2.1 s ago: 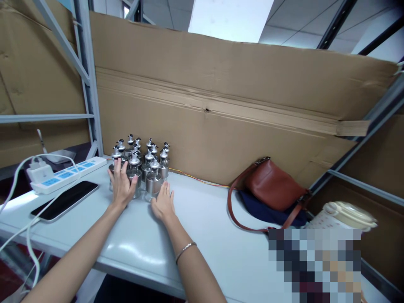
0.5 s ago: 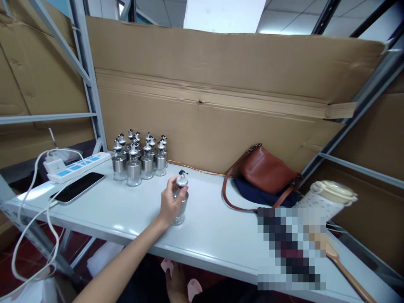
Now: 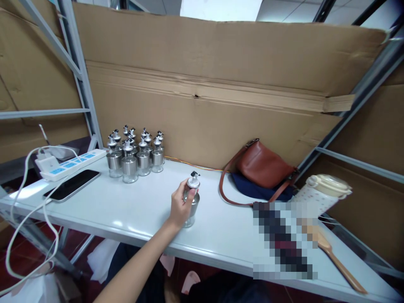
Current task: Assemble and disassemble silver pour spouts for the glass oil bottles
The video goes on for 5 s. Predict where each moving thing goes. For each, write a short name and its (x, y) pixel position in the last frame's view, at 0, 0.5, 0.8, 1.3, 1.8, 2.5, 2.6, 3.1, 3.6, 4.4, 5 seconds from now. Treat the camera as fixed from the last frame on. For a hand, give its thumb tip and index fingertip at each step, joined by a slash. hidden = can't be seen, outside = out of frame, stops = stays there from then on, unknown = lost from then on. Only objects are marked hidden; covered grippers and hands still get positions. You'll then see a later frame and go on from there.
glass oil bottle with steel sleeve: (191, 208) (190, 210) (189, 211) (191, 215) (193, 216) (192, 216) (193, 216) (193, 212) (193, 210) (151, 174) (147, 167)
silver pour spout: (193, 181) (193, 183) (193, 184) (195, 186) (197, 183) (197, 184) (197, 181) (198, 180) (199, 179) (206, 189) (192, 189)
black ribbed stopper: hidden hidden hidden hidden hidden hidden hidden hidden hidden (203, 193) (191, 192)
black spout lever: (196, 173) (196, 175) (196, 176) (198, 177) (197, 177) (198, 179) (199, 175) (205, 170) (206, 167) (210, 181) (203, 180)
left hand: (193, 189)/(193, 183) (194, 188)/(195, 185) (196, 192)/(195, 184) (199, 196)/(200, 193) (199, 198)/(201, 189) (198, 195)/(201, 193) (198, 197)/(202, 193) (198, 197)/(200, 183) (199, 197)/(200, 185) (154, 162)/(148, 156) (193, 195)/(195, 188)

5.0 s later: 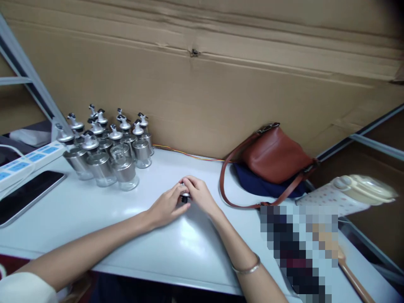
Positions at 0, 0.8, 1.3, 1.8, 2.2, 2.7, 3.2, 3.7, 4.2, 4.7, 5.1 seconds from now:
silver pour spout: (185, 193) (188, 188) (188, 190) (185, 193) (183, 188) (180, 182) (184, 183) (186, 187) (181, 190) (184, 186) (183, 185)
black ribbed stopper: (184, 199) (184, 194) (184, 196) (181, 200) (181, 194) (179, 188) (182, 189) (182, 191) (175, 193) (176, 183) (176, 189)
black spout lever: (200, 186) (192, 177) (189, 181) (186, 183) (193, 181) (200, 185) (199, 187) (197, 184) (192, 175) stops
small black spout cap: hidden hidden hidden hidden (184, 178) (179, 174) (183, 174) (187, 178) (187, 185) (189, 185) (192, 185)
left hand: (187, 202)/(189, 193) (191, 198)/(188, 197) (190, 199)/(183, 198) (186, 203)/(184, 198) (189, 196)/(184, 193) (182, 192)/(180, 186) (185, 193)/(184, 186) (185, 196)/(186, 189) (187, 193)/(181, 197) (186, 182)/(181, 187) (187, 192)/(181, 187)
right hand: (184, 178)/(180, 183) (194, 189)/(187, 176) (195, 191)/(184, 178) (196, 194)/(182, 183) (198, 185)/(191, 183) (205, 186)/(200, 185) (204, 187)/(198, 188) (202, 188)/(197, 187) (190, 184)/(186, 186) (191, 185)/(190, 192) (194, 182)/(195, 195)

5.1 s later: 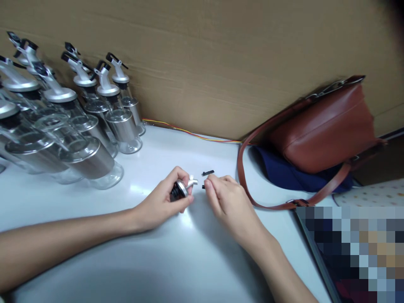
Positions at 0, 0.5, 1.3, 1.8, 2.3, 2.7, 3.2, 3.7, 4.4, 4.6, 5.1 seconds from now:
silver pour spout: (188, 184) (187, 183) (187, 186) (193, 186) (189, 177) (191, 175) (189, 180) (188, 181) (187, 183) (186, 182) hidden
black ribbed stopper: (177, 192) (177, 186) (177, 192) (185, 191) (190, 183) (192, 181) (194, 185) (193, 189) (197, 186) (196, 183) (194, 187)
small black spout cap: (203, 187) (207, 188) (213, 191) stops
left hand: (195, 196)/(185, 188) (194, 184)/(184, 183) (197, 199)/(186, 180) (198, 204)/(188, 180) (199, 190)/(191, 178) (191, 184)/(198, 175) (194, 183)/(197, 181) (192, 179)/(194, 188) (199, 192)/(198, 182) (197, 188)/(198, 179) (195, 182)/(197, 185)
right hand: (206, 180)/(208, 200) (219, 177)/(211, 178) (215, 177)/(207, 179) (205, 183)/(198, 186) (201, 189)/(199, 191) (202, 187)/(200, 192) (205, 184)/(198, 184) (204, 186)/(198, 188) (211, 180)/(205, 183) (214, 180)/(209, 181) (206, 184)/(199, 185)

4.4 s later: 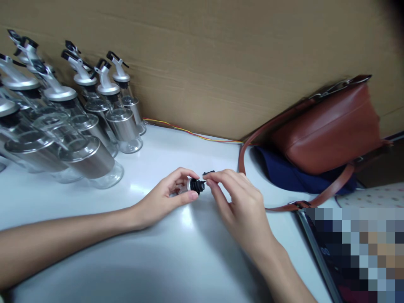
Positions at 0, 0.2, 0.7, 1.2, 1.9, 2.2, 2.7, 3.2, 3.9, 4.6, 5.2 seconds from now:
silver pour spout: (187, 183) (186, 182) hidden hidden (187, 196) (185, 192) (184, 195) (184, 198) (185, 190) (185, 183) (197, 192)
black ribbed stopper: (198, 186) (196, 184) (195, 187) (194, 191) (194, 192) (191, 187) (193, 191) (192, 195) (194, 186) (197, 186) (205, 192)
left hand: (199, 193)/(199, 182) (197, 188)/(198, 179) (196, 182)/(198, 186) (196, 181)/(197, 190) (194, 178)/(197, 192) (191, 174)/(195, 189) (193, 180)/(195, 190) (192, 180)/(195, 195) (192, 177)/(195, 182) (196, 185)/(196, 181) (194, 197)/(193, 192)
right hand: (213, 181)/(206, 184) (215, 180)/(210, 182) (207, 185)/(200, 186) (205, 188)/(200, 195) (209, 189)/(205, 202) (214, 185)/(210, 198) (203, 189)/(199, 191) (205, 189)/(201, 199) (206, 186)/(202, 188) (207, 183)/(206, 187) (204, 183)/(215, 203)

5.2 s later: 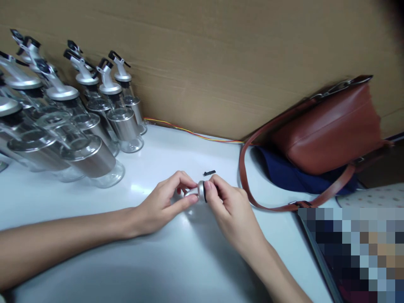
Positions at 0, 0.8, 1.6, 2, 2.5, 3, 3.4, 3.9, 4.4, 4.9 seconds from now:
silver pour spout: (198, 191) (197, 197) (188, 200) (180, 201) (192, 187) (181, 157) (179, 157) (177, 156) (178, 158) (157, 148)
black ribbed stopper: (206, 191) (206, 196) (199, 202) (192, 202) (200, 187) (216, 169) (190, 189) (186, 196) (181, 197) hidden
left hand: (195, 196)/(193, 192) (201, 206)/(185, 206) (197, 181)/(167, 201) (196, 193)/(161, 196) (197, 177)/(178, 195) (181, 162)/(182, 162) (181, 164)/(172, 161) (179, 161)/(173, 159) (176, 166)/(175, 159) (187, 217)/(187, 227)
right hand: (205, 183)/(216, 203) (207, 184)/(219, 209) (197, 199)/(203, 212) (190, 211)/(189, 202) (205, 180)/(208, 198) (219, 176)/(219, 171) (198, 194)/(188, 186) (193, 199)/(186, 194) (190, 201)/(181, 195) (212, 209)/(201, 225)

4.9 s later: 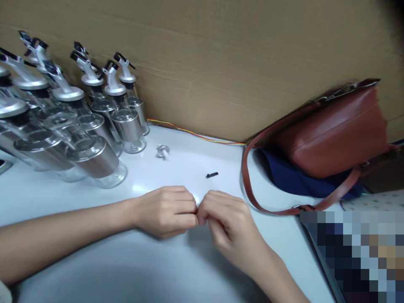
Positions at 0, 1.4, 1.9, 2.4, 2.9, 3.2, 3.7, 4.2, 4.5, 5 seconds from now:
silver pour spout: (163, 151) (163, 151) (174, 170) (185, 187) (180, 188) (176, 186) (176, 190) (180, 194) (178, 199) (176, 209)
black ribbed stopper: hidden (183, 197) (186, 202) (186, 206) (191, 204) (199, 191) (195, 190) (188, 201) (187, 208) (184, 214)
left hand: (190, 219)/(189, 229) (91, 113)/(114, 108) (153, 155)/(162, 160) (179, 194)/(188, 187) (176, 195)/(184, 186) (174, 191)/(175, 185) (172, 199)/(179, 186) (176, 200)/(177, 200) (175, 208)/(178, 208) (176, 207)/(166, 222)
right hand: (216, 211)/(205, 228) (192, 206)/(175, 196) (196, 205)/(175, 206) (196, 207)/(178, 210) (196, 209)/(184, 203) (202, 198)/(193, 192) (201, 197)/(194, 188) (196, 205)/(189, 205) (196, 209)/(186, 217) (193, 216)/(186, 224)

